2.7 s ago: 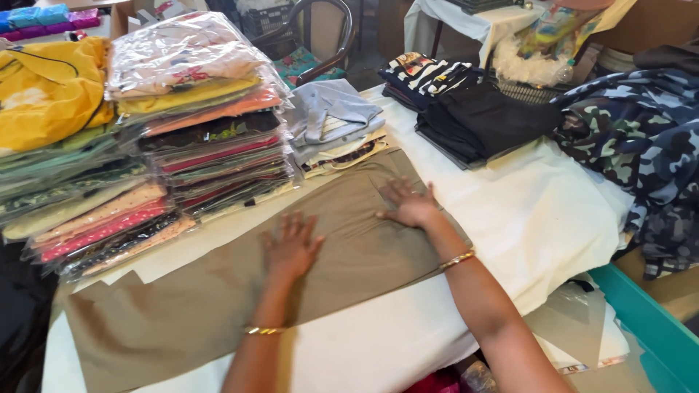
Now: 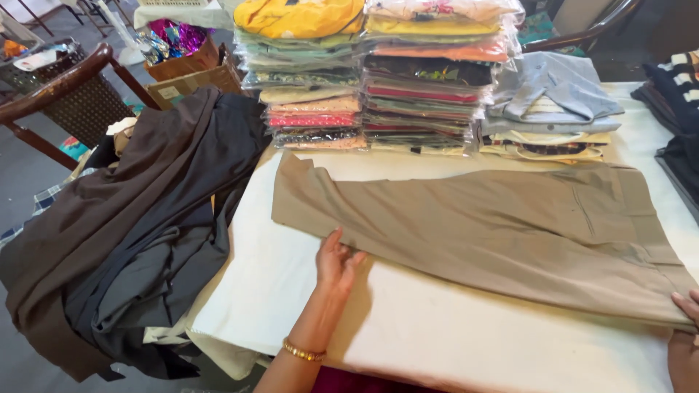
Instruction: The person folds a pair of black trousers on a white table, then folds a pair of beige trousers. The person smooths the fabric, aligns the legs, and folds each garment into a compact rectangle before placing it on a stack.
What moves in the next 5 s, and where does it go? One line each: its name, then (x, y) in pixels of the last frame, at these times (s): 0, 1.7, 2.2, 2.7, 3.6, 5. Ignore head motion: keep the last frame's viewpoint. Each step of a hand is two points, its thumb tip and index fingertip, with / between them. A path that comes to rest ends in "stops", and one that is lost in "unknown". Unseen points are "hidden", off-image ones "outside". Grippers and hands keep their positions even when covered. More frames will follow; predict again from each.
beige trousers: (491, 231) (477, 236) (477, 236) (462, 234) (442, 249) (448, 246)
left hand: (338, 231)/(337, 234) (240, 212)/(229, 220) (238, 219)/(229, 220) (250, 211)/(238, 193) (231, 229)/(221, 207) (249, 206)/(238, 188)

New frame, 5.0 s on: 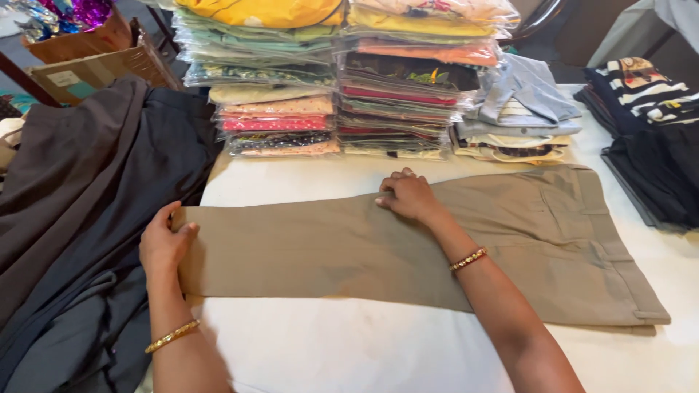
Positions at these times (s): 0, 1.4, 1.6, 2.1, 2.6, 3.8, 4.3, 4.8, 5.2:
beige trousers: (421, 251) (519, 253) (517, 254) (511, 255) stops
left hand: (193, 226)/(175, 204) (532, 241)/(534, 191) (504, 255)/(509, 232) (446, 262)/(453, 232) stops
right hand: (380, 203)/(385, 194) (532, 206)/(518, 208) (524, 215)/(519, 204) (474, 221)/(476, 202) (510, 186)/(514, 176) outside outside outside outside

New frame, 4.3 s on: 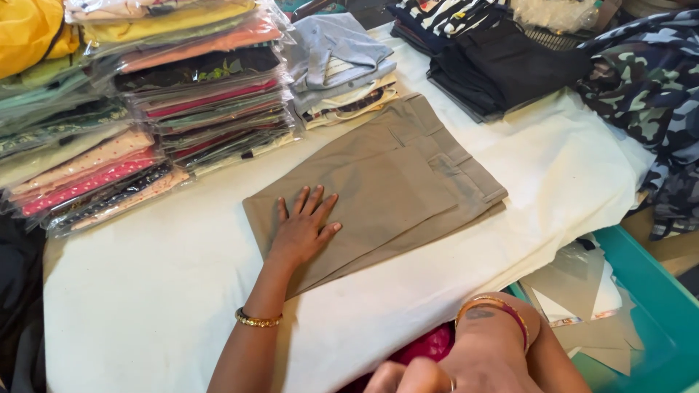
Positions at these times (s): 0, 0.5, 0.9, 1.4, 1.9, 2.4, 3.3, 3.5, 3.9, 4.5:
beige trousers: (374, 196) (374, 196) (374, 196) (374, 196) (372, 197) (377, 195) (380, 182) (413, 169) (408, 178) (414, 180)
left hand: (339, 225)/(333, 195) (342, 225)/(337, 195) (338, 225)/(333, 194) (337, 225)/(331, 196) (319, 212)/(314, 190) (318, 215)/(307, 189) (309, 207)/(307, 195) (367, 153)/(359, 142) (436, 157)/(433, 143) (404, 162)/(400, 148)
right hand: outside outside outside (447, 177)/(434, 177) (419, 171)/(425, 142) (444, 145)/(448, 117) (428, 157)/(430, 139) (451, 135)/(449, 128) (443, 151)/(444, 141) (428, 164)/(430, 141)

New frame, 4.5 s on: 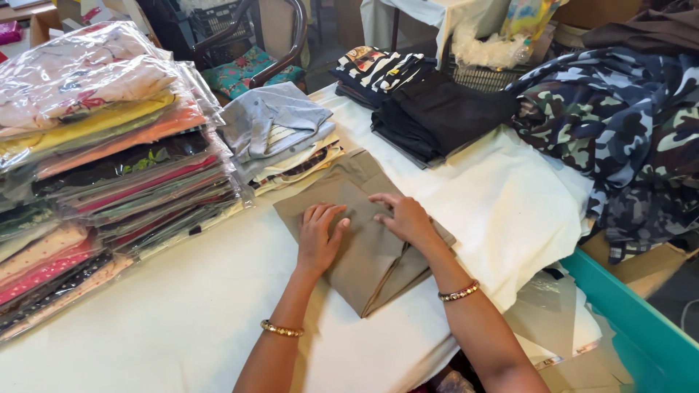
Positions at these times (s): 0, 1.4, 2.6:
left hand: (348, 220)/(343, 206) (337, 210)/(327, 185) (381, 266)/(371, 228)
right hand: (376, 217)/(375, 194) (364, 227)/(373, 194) (370, 222)/(373, 194)

